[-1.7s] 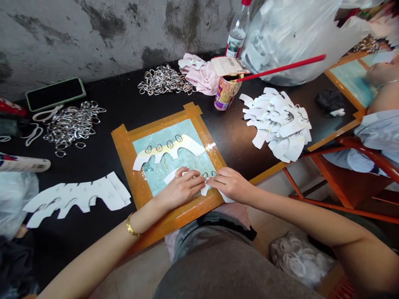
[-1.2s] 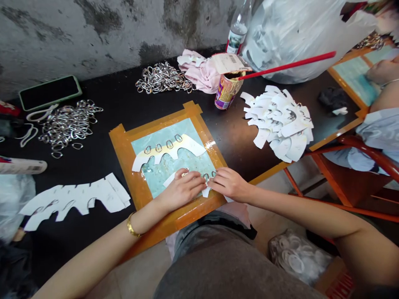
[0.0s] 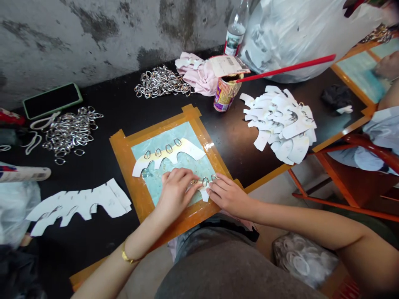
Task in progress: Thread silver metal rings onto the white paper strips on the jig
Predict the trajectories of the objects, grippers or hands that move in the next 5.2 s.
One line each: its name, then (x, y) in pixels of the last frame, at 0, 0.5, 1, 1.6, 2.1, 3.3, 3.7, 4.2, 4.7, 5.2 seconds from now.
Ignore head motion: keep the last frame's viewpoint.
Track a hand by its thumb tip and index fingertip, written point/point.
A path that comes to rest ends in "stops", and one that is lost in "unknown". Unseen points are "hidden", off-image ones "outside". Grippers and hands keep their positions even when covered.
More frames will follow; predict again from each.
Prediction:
left hand: (201, 184)/(200, 182) (206, 182)/(202, 186) (201, 185)/(200, 190) (201, 182)/(199, 187) (200, 184)/(201, 183) (190, 190)/(200, 191) (194, 198)/(201, 194) (193, 201)/(206, 194) (196, 201)/(205, 193) (204, 201)/(209, 196)
right hand: (211, 196)/(208, 192) (212, 198)/(210, 193) (212, 198)/(208, 193) (211, 199)/(207, 192) (212, 199)/(207, 190) (210, 198)/(205, 192) (212, 202)/(205, 192) (215, 192)/(208, 191) (213, 197)/(209, 192) (217, 185)/(211, 181)

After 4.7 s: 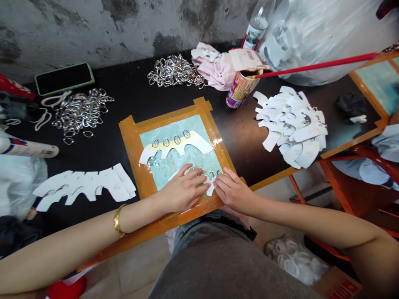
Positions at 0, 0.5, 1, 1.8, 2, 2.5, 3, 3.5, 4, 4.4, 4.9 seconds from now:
white scalloped paper strip with metal rings: (208, 181) (208, 181) (208, 197) (193, 191) (196, 190) (194, 189) (196, 187) (201, 183) (204, 184) (207, 189) (208, 184)
left hand: (200, 194)/(210, 187) (209, 194)/(214, 190) (209, 205)/(214, 197) (205, 190)/(199, 184) (207, 191)/(201, 183) (204, 190)/(200, 181) (206, 185)/(204, 192) (210, 188)/(206, 199) (192, 182)/(201, 186) (205, 188)/(206, 191) (208, 189)/(212, 183)
right hand: (217, 192)/(213, 187) (223, 180)/(217, 176) (227, 195)/(223, 180) (223, 192)/(218, 188) (213, 192)/(210, 188) (212, 190)/(211, 192) (212, 186)/(216, 181) (212, 187)/(215, 189) (209, 187)/(216, 193) (214, 190)/(216, 197) (210, 185)/(218, 191)

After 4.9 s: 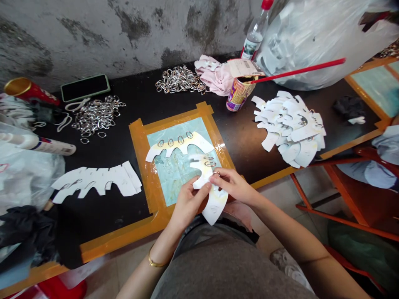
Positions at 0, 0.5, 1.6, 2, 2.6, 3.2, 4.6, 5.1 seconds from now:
white scalloped paper strip with metal rings: (208, 179) (210, 182) (210, 183) (211, 183) (206, 173) (168, 177) (177, 160) (192, 168)
left hand: (209, 183)/(212, 179) (181, 174)/(200, 172) (203, 184)/(199, 191) (203, 185)/(201, 192) (203, 180)/(199, 186) (164, 187)/(163, 187) (172, 170)/(172, 171) (193, 174)/(195, 172)
right hand: (210, 178)/(218, 186) (212, 192)/(220, 194) (215, 184)/(215, 180) (214, 181)/(211, 176) (219, 154)/(213, 148) (201, 167)/(197, 166) (216, 155)/(216, 140) (201, 163)/(196, 163)

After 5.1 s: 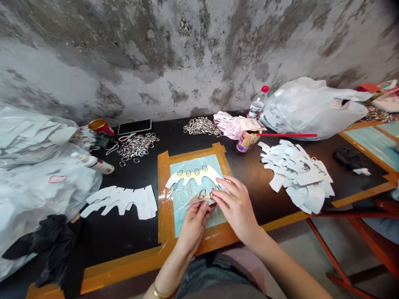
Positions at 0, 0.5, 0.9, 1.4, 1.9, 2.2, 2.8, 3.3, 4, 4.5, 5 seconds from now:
white scalloped paper strip with metal rings: (208, 198) (227, 209) (226, 207) (226, 207) (222, 206) (222, 214) (222, 212) (227, 215) stops
left hand: (208, 203)/(209, 203) (228, 231)/(240, 239) (222, 208)/(218, 193) (222, 208)/(219, 195) (223, 208)/(216, 190) (221, 215)/(214, 197) (220, 214)/(216, 195) (220, 215)/(215, 198) (220, 230)/(220, 227) (216, 221)/(217, 217) (216, 224)/(217, 220)
right hand: (216, 194)/(212, 193) (221, 203)/(222, 206) (222, 204)/(223, 206) (225, 208)/(222, 206) (224, 206)/(215, 200) (220, 209)/(212, 206) (224, 213)/(226, 209) (224, 215)/(229, 221) (223, 220)/(226, 219) (222, 228)/(223, 235) (224, 224)/(221, 222)

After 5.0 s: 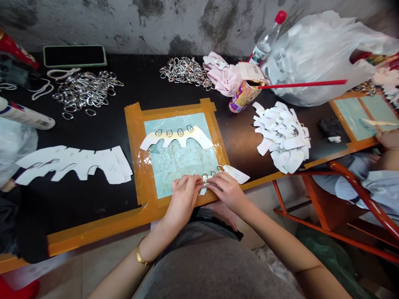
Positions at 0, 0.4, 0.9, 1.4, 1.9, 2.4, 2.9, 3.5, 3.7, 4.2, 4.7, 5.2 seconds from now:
right hand: (209, 185)/(206, 184) (205, 183)/(206, 185) (210, 184)/(205, 184) (209, 187)/(205, 186) (207, 194)/(202, 185) (206, 193)/(202, 185) (205, 193)/(204, 189) (201, 188)/(205, 187) (201, 185)/(205, 185) (207, 183)/(205, 184) (204, 185)/(203, 184) (204, 184)/(204, 184)

